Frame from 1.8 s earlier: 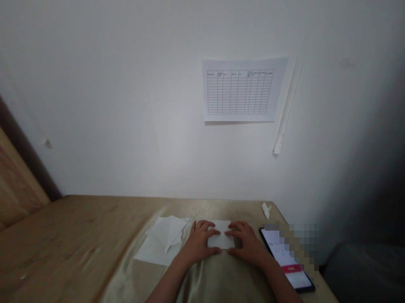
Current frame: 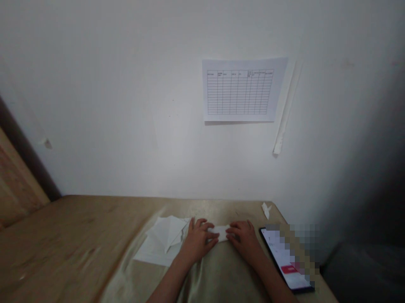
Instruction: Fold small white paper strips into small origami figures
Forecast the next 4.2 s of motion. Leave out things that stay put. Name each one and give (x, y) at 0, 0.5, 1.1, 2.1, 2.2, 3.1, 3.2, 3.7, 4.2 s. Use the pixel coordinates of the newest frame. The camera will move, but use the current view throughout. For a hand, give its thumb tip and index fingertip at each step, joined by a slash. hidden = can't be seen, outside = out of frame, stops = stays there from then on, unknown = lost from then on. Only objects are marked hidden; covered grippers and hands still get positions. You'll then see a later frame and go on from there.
left hand: (217, 241)/(220, 238) (217, 237)/(220, 234) (217, 235)/(220, 233) (215, 235)/(219, 231) stops
right hand: (229, 236)/(226, 233) (230, 235)/(225, 229) (231, 235)/(229, 233) (232, 232)/(229, 235) (231, 232)/(229, 236) (227, 236)/(227, 229) (227, 237)/(227, 230) (230, 238)/(227, 229) (240, 237)/(227, 228)

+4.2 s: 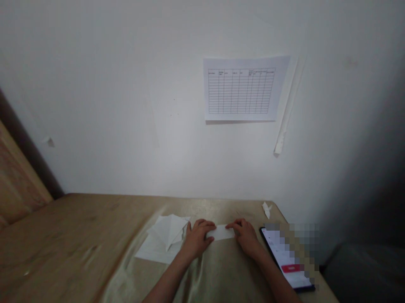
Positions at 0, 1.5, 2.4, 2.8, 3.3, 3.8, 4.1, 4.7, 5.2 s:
left hand: (210, 239)/(216, 228) (218, 237)/(216, 229) (208, 242)/(215, 230) (206, 243)/(215, 229) (212, 236)/(215, 231) (219, 237)/(216, 230) (219, 237)/(216, 229) (210, 242)/(215, 230) (205, 245)/(215, 231)
right hand: (239, 236)/(227, 227) (225, 238)/(228, 229) (235, 239)/(228, 229) (238, 240)/(228, 229) (229, 237)/(228, 230) (224, 239)/(228, 230) (225, 238)/(228, 229) (233, 239)/(228, 228) (238, 239)/(229, 228)

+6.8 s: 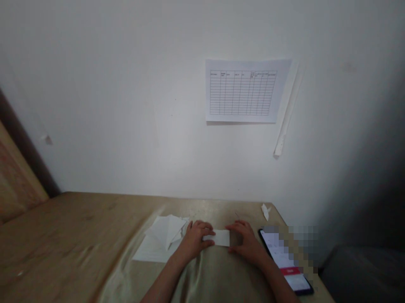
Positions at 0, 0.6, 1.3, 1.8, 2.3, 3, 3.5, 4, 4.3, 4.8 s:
right hand: (232, 251)/(227, 228) (227, 239)/(225, 239) (225, 242)/(224, 244) (227, 240)/(226, 241) (226, 237)/(224, 240) (226, 235)/(226, 237) stops

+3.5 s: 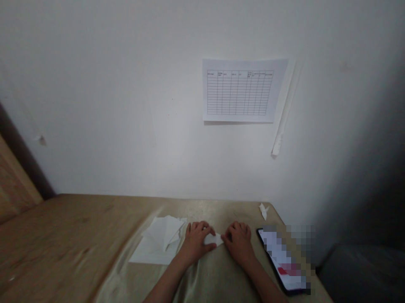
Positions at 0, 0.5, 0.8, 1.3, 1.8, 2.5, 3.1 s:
right hand: (225, 235)/(227, 237) (224, 235)/(227, 237) (224, 234)/(227, 237) (224, 233)/(226, 236) (224, 235)/(225, 231) (229, 233)/(226, 231) (232, 228)/(228, 228)

